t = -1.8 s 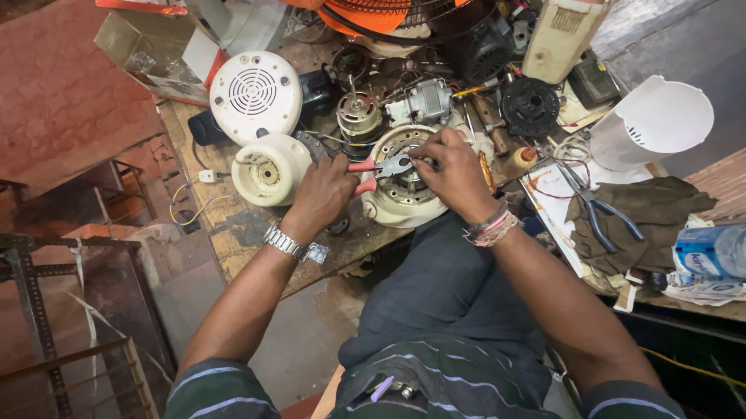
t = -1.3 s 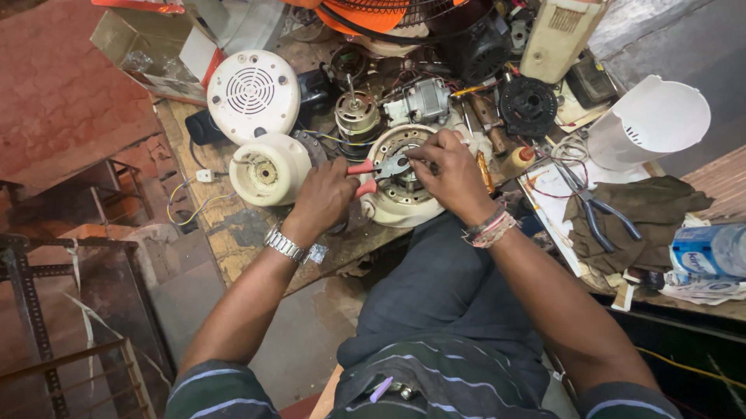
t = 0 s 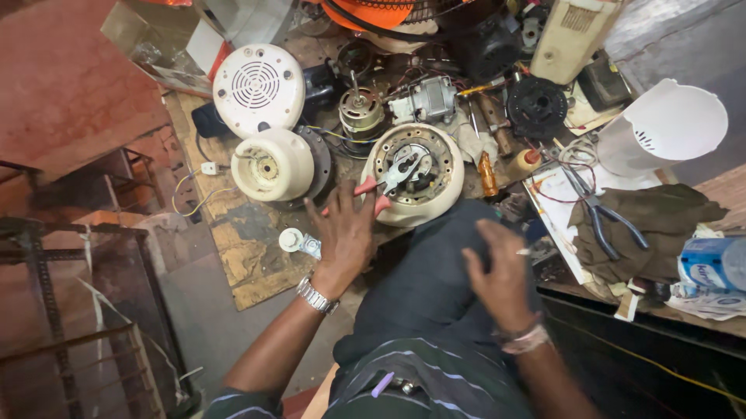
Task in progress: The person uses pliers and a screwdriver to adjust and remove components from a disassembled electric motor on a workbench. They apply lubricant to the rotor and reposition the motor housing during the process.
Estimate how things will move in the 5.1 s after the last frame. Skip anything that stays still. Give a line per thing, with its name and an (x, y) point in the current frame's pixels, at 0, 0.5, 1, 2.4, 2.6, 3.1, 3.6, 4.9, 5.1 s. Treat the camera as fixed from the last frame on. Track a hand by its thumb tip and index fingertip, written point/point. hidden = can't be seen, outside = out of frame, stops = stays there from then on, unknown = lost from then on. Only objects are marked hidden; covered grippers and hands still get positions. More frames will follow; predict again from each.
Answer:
red-handled pliers: (385, 186) (467, 237) (472, 254) (460, 251) stops
left hand: (365, 227)/(369, 193) (442, 278)/(442, 243) (433, 177)/(405, 131) (427, 159)/(398, 135) (432, 162)/(404, 138) (430, 162)/(403, 136) (430, 166)/(408, 133) (411, 150)/(410, 134) (411, 148)/(398, 142)
right hand: (467, 252)/(481, 225) (444, 238)/(427, 235) (454, 254)/(442, 249) (444, 255)/(436, 255) (445, 256)/(435, 256) (444, 259)/(434, 259) (442, 256)/(434, 256) (442, 249)/(433, 249) (443, 250)/(432, 249)

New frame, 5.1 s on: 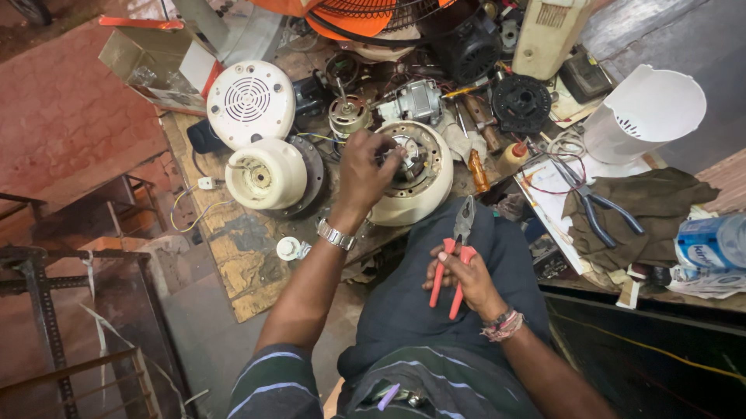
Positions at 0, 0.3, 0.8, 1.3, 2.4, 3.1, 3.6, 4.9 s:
red-handled pliers: (457, 249) (457, 249) (456, 251) (457, 250) (457, 251) (450, 260) (418, 234) (413, 208)
left hand: (402, 152)/(389, 147) (401, 151)/(396, 143) (400, 156)/(395, 141) (399, 154)/(402, 139) (403, 156)/(393, 132) (402, 154)/(395, 145) stops
right hand: (441, 251)/(431, 252) (441, 252)/(432, 253) (441, 253)/(432, 254) (442, 253)/(433, 255) (442, 254)/(433, 255) (429, 274)/(432, 249) (437, 250)/(416, 251) (433, 214)/(406, 223)

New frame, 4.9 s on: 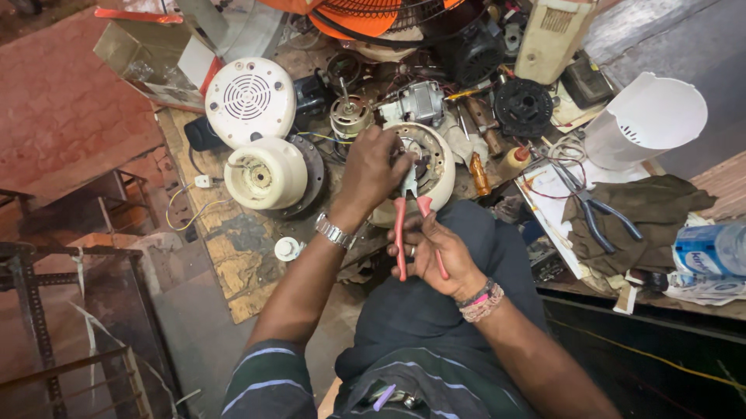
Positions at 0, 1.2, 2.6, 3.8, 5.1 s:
red-handled pliers: (413, 209) (413, 210) (421, 282) (625, 229) (629, 228)
small oil bottle with red nozzle: (514, 162) (514, 162) (514, 162) (514, 162) (460, 171)
left hand: (409, 156)/(397, 145) (401, 151)/(398, 143) (414, 183)/(401, 144) (382, 213)/(362, 180) (393, 218)/(378, 192)
right hand: (433, 216)/(405, 224) (433, 215)/(406, 225) (429, 302)/(424, 313) (596, 253)/(617, 228) (457, 183)/(470, 155)

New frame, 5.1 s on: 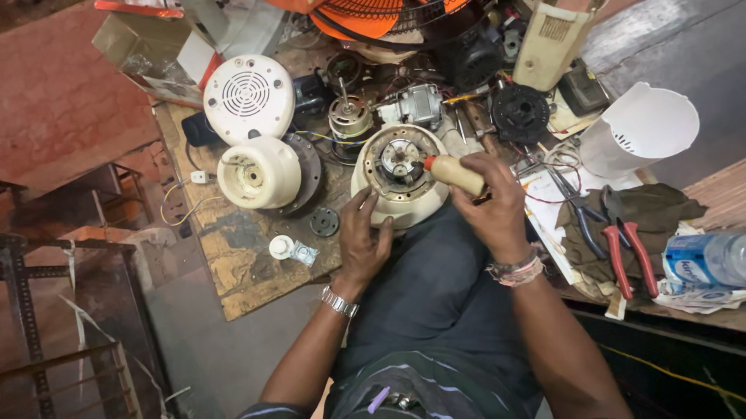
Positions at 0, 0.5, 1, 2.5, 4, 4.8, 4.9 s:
small oil bottle with red nozzle: (456, 175) (449, 177) (450, 174) (471, 205) (514, 160) (506, 162) (506, 162)
left hand: (388, 219)/(374, 193) (384, 220)/(372, 197) (382, 213)/(371, 192) (417, 134)/(378, 148) (389, 210)/(367, 184) (410, 202)/(372, 162) (411, 202)/(372, 161)
right hand: (453, 186)/(466, 159) (449, 188)/(458, 163) (450, 187)/(461, 163) (497, 209)/(472, 198) (500, 169)/(530, 140) (440, 194)/(441, 178) (440, 196)/(442, 178)

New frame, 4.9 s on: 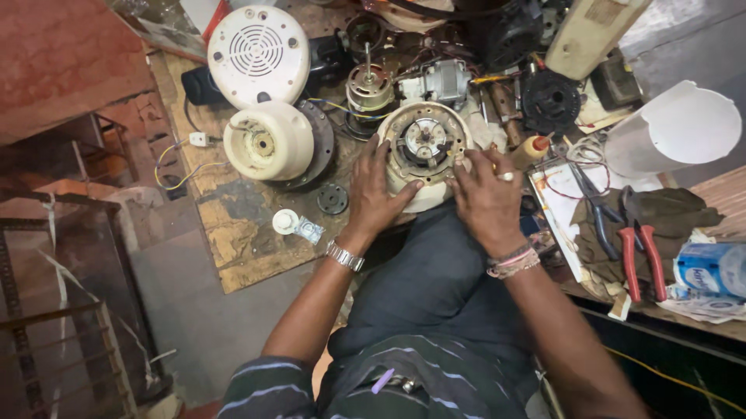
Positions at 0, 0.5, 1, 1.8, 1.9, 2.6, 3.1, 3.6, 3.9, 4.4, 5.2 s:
small black round coupler disc: (332, 199) (332, 199) (332, 199) (332, 199) (332, 199) (332, 199) (332, 199) (340, 199) (337, 200) (215, 194) (260, 221)
left hand: (420, 185)/(384, 138) (420, 176)/(393, 136) (405, 149)/(406, 131) (413, 171)/(387, 134) (414, 172)/(387, 135) (432, 189)/(387, 137) (435, 188)/(388, 141) (360, 222)/(343, 199) (353, 212)/(333, 195) (238, 196)/(198, 203) (359, 197)/(358, 193)
right hand: (452, 181)/(457, 162) (452, 183)/(458, 158) (465, 184)/(460, 158) (417, 161)/(433, 108) (422, 160)/(438, 111) (428, 158)/(448, 111) (430, 159)/(446, 105) (457, 181)/(487, 151) (455, 179)/(484, 151) (468, 174)/(492, 147) (439, 182)/(468, 150)

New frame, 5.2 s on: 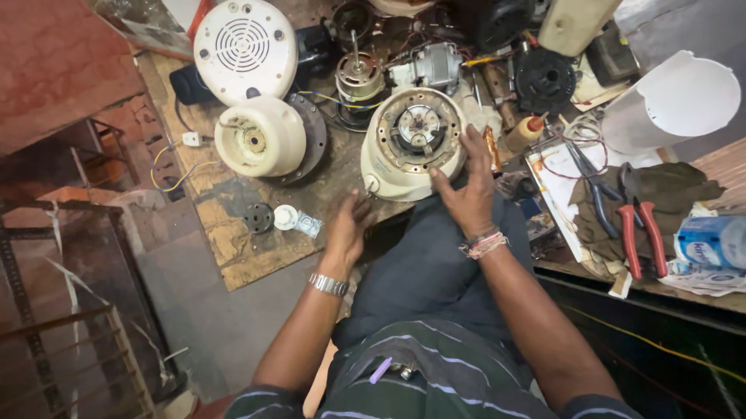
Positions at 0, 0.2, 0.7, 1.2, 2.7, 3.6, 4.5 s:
cream motor housing with exposed motor: (414, 143) (414, 143) (415, 142) (423, 134) (485, 102) (460, 118) (372, 172)
left hand: (357, 188)/(356, 184) (357, 180)/(365, 177) (365, 178)/(374, 175) (353, 175)/(369, 180) (451, 193)/(456, 169) (408, 173)/(401, 154) (321, 186)/(328, 177)
right hand: (436, 169)/(463, 135) (434, 167)/(459, 135) (438, 164)/(458, 137) (407, 195)/(430, 148) (478, 177)/(527, 94) (456, 193)/(477, 125) (389, 239)/(383, 222)

